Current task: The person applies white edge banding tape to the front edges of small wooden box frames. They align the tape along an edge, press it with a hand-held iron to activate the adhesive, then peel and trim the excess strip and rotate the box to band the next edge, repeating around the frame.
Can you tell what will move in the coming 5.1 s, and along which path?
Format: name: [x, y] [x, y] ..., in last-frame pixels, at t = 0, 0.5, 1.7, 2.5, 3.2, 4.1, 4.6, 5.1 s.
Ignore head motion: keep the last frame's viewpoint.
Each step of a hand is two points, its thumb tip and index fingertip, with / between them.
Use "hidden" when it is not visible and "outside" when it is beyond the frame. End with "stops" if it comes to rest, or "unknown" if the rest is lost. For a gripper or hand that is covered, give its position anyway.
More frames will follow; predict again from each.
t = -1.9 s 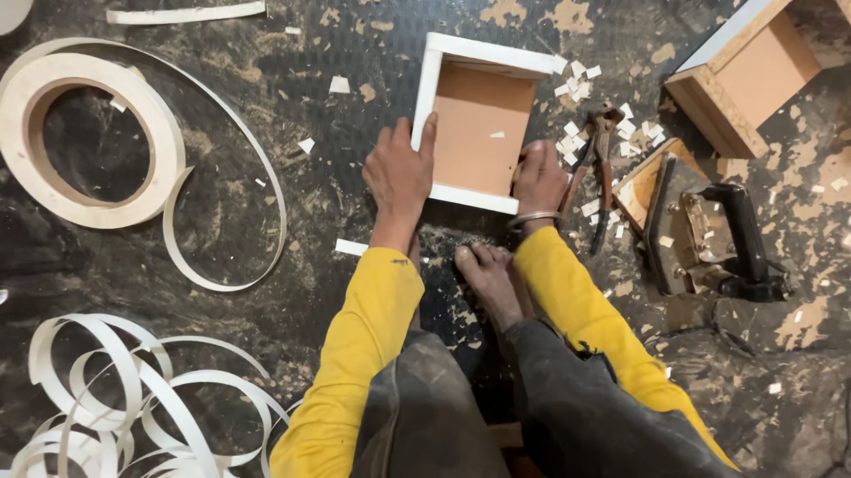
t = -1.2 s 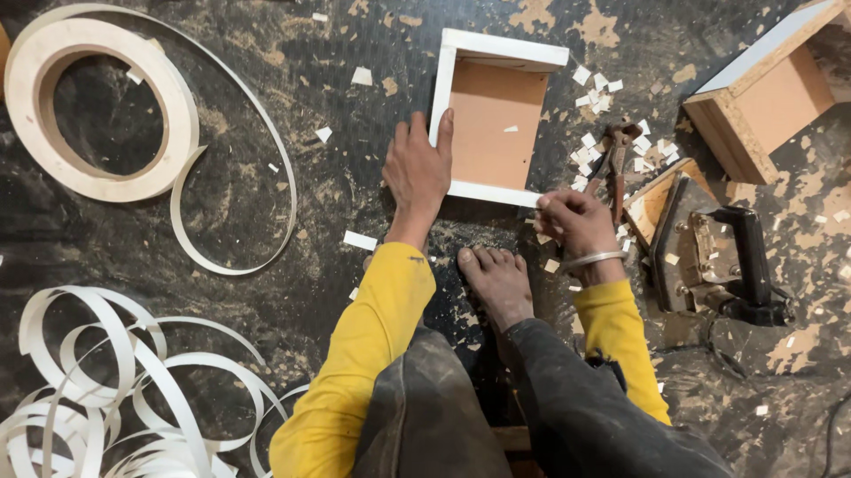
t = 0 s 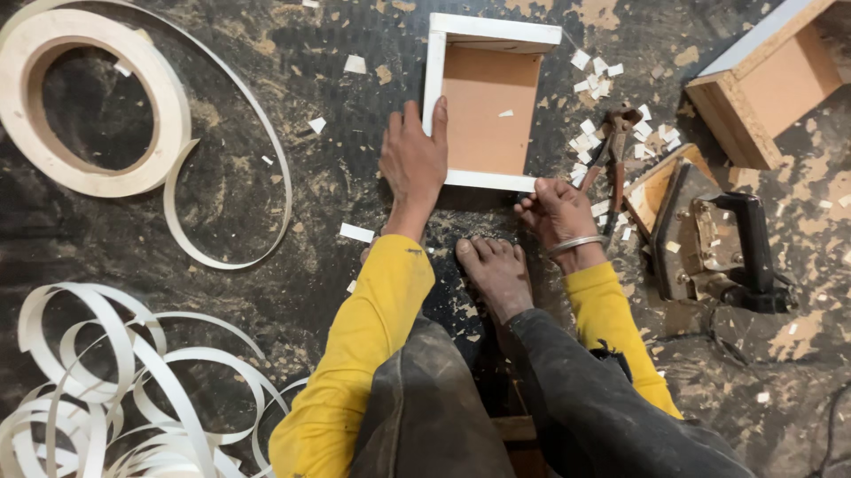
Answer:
wooden box frame with white banded edges: [489, 104] [490, 102] [472, 111] outside hidden hidden hidden hidden
wooden box frame with raw chipboard edges: [771, 77] [771, 77] [771, 77] [771, 77] outside [462, 152] [433, 124] [432, 108]
left hand: [444, 104]/[419, 114] [444, 103]/[420, 117] [435, 116]/[418, 125] [389, 202]/[400, 203] [404, 214]/[406, 212] [395, 148]/[362, 103] [194, 116]/[175, 84] [356, 79]/[340, 31]
right hand: [540, 180]/[537, 190] [537, 179]/[541, 189] [498, 132]/[510, 117] [442, 151]/[436, 109] [611, 57]/[604, 38] [511, 211]/[487, 209] [638, 92]/[646, 53] [514, 60]/[526, 10]

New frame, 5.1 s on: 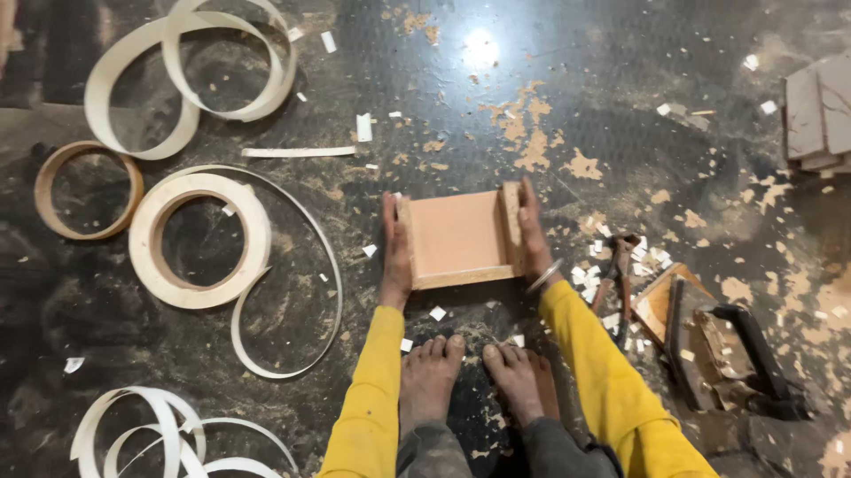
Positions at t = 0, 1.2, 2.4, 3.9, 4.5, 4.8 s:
wooden box frame with raw chipboard edges: [460, 236] [489, 222] stops
long white edge banding tape: [306, 369] [415, 281] [385, 244] [427, 251] stops
left hand: [404, 217]/[391, 183] [507, 261]/[513, 253] [444, 226]/[435, 213] [498, 274]/[501, 267] [493, 281]/[499, 272] [492, 280]/[498, 273]
right hand: [525, 202]/[530, 167] [531, 269]/[539, 238] [533, 273]/[533, 259] [533, 282]/[538, 264] [542, 285]/[551, 263] [725, 335]/[760, 328]

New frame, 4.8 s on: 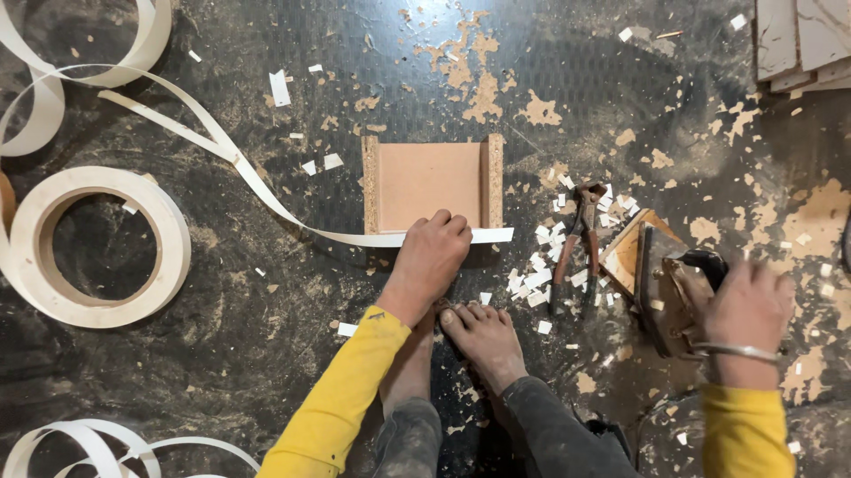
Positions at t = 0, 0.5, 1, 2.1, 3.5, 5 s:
old clothes iron with black handle: [689, 295] [662, 293] [561, 272] [527, 263] [444, 253] [429, 255]
long white edge banding tape: [359, 240] [372, 248] [367, 251] [342, 244] [295, 239] [272, 236]
black power cord with connector: [759, 339] [751, 324] [741, 308] [706, 298] [642, 296] [628, 294]
left hand: [452, 250]/[458, 241] [465, 258]/[472, 248] [470, 256]/[474, 247] [425, 249]/[424, 245] [372, 254]/[370, 244] [364, 246]/[346, 253]
right hand: [693, 276]/[727, 265] [669, 275]/[687, 265] [552, 256]/[578, 242] [522, 251]/[548, 248] [436, 242]/[464, 227] [425, 244]/[443, 234]

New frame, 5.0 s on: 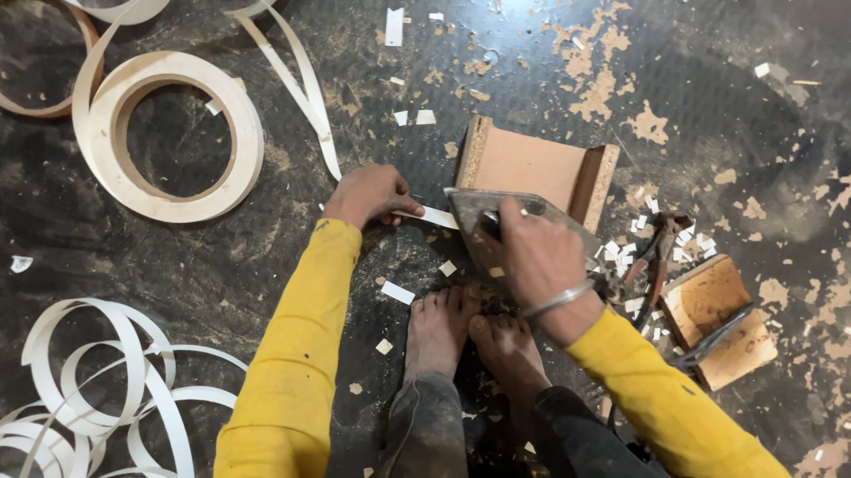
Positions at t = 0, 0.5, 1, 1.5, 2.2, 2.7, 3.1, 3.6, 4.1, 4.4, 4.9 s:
old clothes iron with black handle: [500, 239] [478, 219] [529, 238] [466, 216] [711, 336] [737, 351] stops
long white edge banding tape: [336, 177] [354, 186] [352, 190] [342, 195] [340, 184] [339, 190] [335, 206] [339, 261] [377, 267] [376, 253] [352, 278]
black power cord with connector: [715, 335] [688, 331] [710, 328] [683, 328] [748, 379] [800, 420] stops
left hand: [422, 212]/[401, 214] [421, 202]/[412, 193] [450, 218]/[414, 204] [415, 206]/[405, 202] [442, 222]/[402, 211] [425, 233]/[394, 219] [442, 231]/[411, 211] [440, 256]/[433, 274] [452, 231]/[464, 253] [452, 227]/[455, 255] [445, 276]/[445, 284]
right hand: [495, 227]/[516, 222] [464, 208]/[493, 194] [510, 224]/[547, 214] [465, 206]/[481, 199] [480, 346]/[471, 331] [507, 287]/[512, 253] [517, 260]/[541, 219] [487, 236]/[479, 234] [465, 230]/[470, 224] [471, 246]/[464, 234] [472, 247]/[457, 256]

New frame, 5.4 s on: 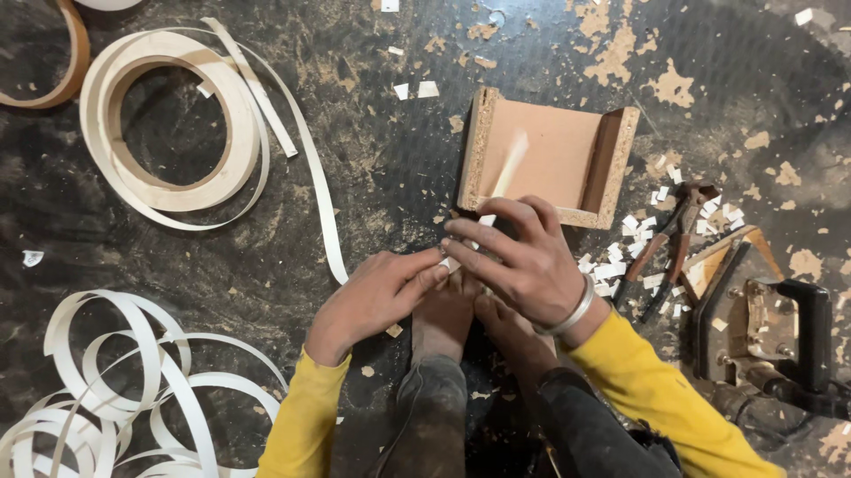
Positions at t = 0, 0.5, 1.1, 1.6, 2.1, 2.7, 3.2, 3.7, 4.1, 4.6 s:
long white edge banding tape: [335, 263] [365, 249] [454, 211] [429, 233] [427, 228] [432, 223] [416, 233] [420, 227] [419, 225] [418, 235]
short piece of white edge banding: hidden hidden [600, 189] [733, 112] outside outside hidden hidden hidden hidden
left hand: [443, 269]/[440, 269] [435, 265]/[436, 265] [439, 258]/[454, 262] [385, 263]/[401, 262] [404, 264]/[416, 266] [423, 238]/[399, 248] [394, 253]/[375, 264] [428, 269]/[405, 280] [428, 272]/[405, 281] [404, 267]/[392, 278]
right hand: [466, 270]/[450, 238] [452, 275]/[446, 246] [470, 266]/[470, 239] [571, 265]/[573, 247] [486, 320]/[479, 305] [484, 321]/[473, 303] [477, 325]/[466, 308] [475, 324]/[464, 308] [472, 326]/[464, 308] [481, 329]/[472, 311]

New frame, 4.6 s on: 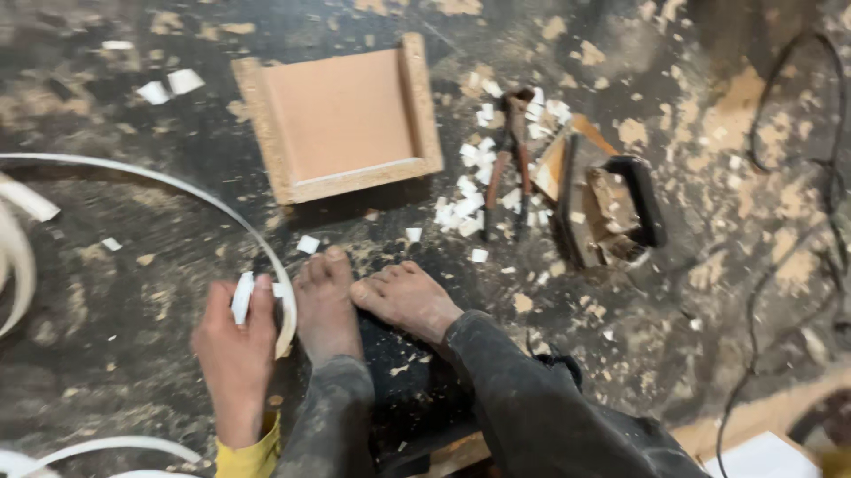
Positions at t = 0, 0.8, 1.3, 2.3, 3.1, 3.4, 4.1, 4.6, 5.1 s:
wooden box frame with raw chipboard edges: [339, 119] [339, 119] [339, 119] [339, 119] [339, 119] [339, 119] [334, 125] [355, 130] [357, 135]
old clothes iron with black handle: [606, 207] [606, 207] [606, 207] [606, 207] [606, 207] [606, 207] [606, 207] [593, 202] [497, 178]
long white edge banding tape: [263, 244] [229, 226] [274, 195] [268, 192] [232, 206] [228, 209] [242, 216] [273, 240] [292, 256]
left hand: [259, 285]/[255, 301] [370, 238]/[346, 213] [277, 201]/[248, 195] [256, 188]/[230, 153] [339, 201]/[352, 184] [347, 198]/[346, 177] [336, 201]/[341, 176] [382, 203]/[375, 184] [399, 199]/[388, 186]
right hand: [383, 304]/[368, 291] [419, 198]/[416, 182] [460, 172]/[463, 143] [386, 183]/[384, 168] [422, 191]/[422, 164] [407, 186]/[402, 166] [384, 271]/[378, 250] [596, 180]/[604, 175] [498, 166]/[517, 146]

